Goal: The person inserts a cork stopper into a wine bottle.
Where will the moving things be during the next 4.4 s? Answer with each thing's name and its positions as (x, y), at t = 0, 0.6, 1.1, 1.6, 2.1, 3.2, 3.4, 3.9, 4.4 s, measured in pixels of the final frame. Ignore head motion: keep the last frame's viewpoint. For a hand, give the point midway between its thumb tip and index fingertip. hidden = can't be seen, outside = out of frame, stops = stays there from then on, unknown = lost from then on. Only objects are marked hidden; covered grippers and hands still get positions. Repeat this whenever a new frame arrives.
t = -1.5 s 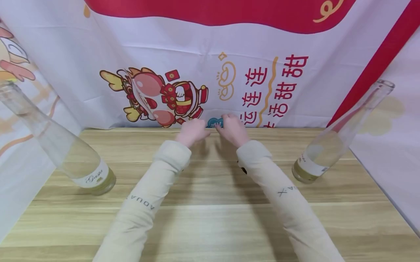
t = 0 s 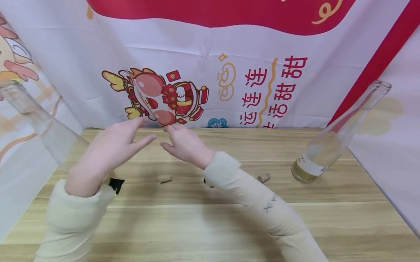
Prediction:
clear glass wine bottle: (63, 143) (63, 143) (63, 143) (63, 143) (66, 147) (82, 141) (96, 141) (138, 140) (185, 145)
left hand: (150, 128) (88, 123) (35, 125) (39, 127) (58, 126) (88, 125) (102, 125) (145, 125) (189, 133)
right hand: (160, 137) (125, 142) (105, 146) (91, 155) (87, 157) (101, 156) (112, 155) (147, 157) (183, 161)

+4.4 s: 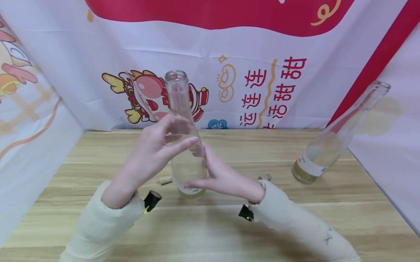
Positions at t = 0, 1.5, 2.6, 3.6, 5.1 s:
clear glass wine bottle: (186, 146) (227, 161) stops
tan cork stopper: (165, 180) (165, 180) (165, 180) (166, 179) (186, 144)
left hand: (189, 134) (232, 155) (184, 168) (162, 181) (184, 144)
right hand: (184, 162) (219, 178) stops

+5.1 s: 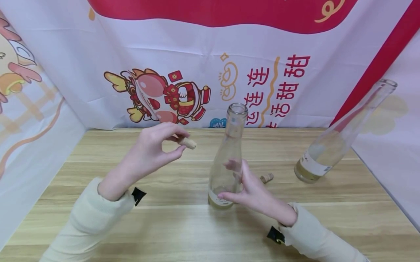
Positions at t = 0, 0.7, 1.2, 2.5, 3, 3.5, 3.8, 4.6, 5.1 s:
tan cork stopper: (188, 143) (203, 111) (220, 94) (240, 103) (241, 106) (240, 101) stops
left hand: (185, 143) (202, 106) (217, 88) (235, 106) (240, 105) (231, 109) (220, 129) (223, 162) (228, 166)

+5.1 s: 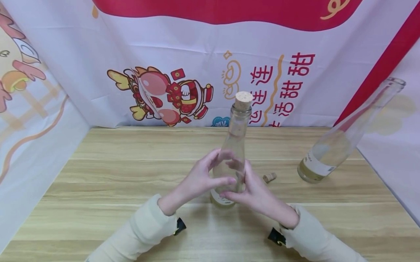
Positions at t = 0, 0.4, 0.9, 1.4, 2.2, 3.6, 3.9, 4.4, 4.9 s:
clear glass wine bottle: (231, 159) (231, 159) (230, 159) (228, 157) (186, 130) (91, 139) (93, 139) (98, 138) (97, 138)
tan cork stopper: (243, 100) (243, 100) (242, 100) (240, 98) (177, 50) (35, 58) (47, 67) (57, 70) (49, 70)
left hand: (231, 165) (231, 165) (230, 164) (227, 163) (187, 136) (96, 137) (98, 137) (101, 134) (95, 133)
right hand: (222, 175) (223, 176) (223, 177) (220, 176) (184, 153) (107, 155) (108, 154) (112, 150) (118, 154)

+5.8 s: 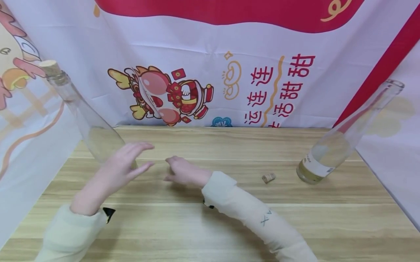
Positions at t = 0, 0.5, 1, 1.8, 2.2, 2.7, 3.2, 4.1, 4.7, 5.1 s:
clear glass wine bottle: (339, 141) (339, 141) (339, 141) (339, 141) (339, 141) (339, 141) (339, 141) (337, 142) (324, 128) (297, 127)
left hand: (152, 154) (176, 169) (199, 166) (239, 161) (261, 166) (286, 161) (311, 149) (317, 152) (302, 145) (282, 148)
right hand: (162, 169) (193, 177) (229, 171) (279, 178) (309, 169) (345, 142) (359, 126) (336, 129) (318, 119) (290, 120)

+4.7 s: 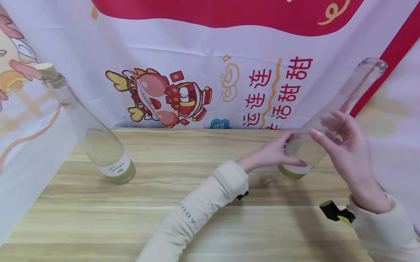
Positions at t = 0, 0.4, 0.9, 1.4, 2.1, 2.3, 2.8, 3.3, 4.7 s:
clear glass wine bottle: (322, 131) (295, 130) (258, 133) (225, 149) (217, 158) stops
left hand: (300, 147) (281, 151) (248, 155) (222, 167) (214, 175) (214, 176) (214, 174) stops
right hand: (316, 122) (288, 123) (252, 130) (218, 146) (210, 155) (210, 154) (221, 157) (247, 163) (259, 178)

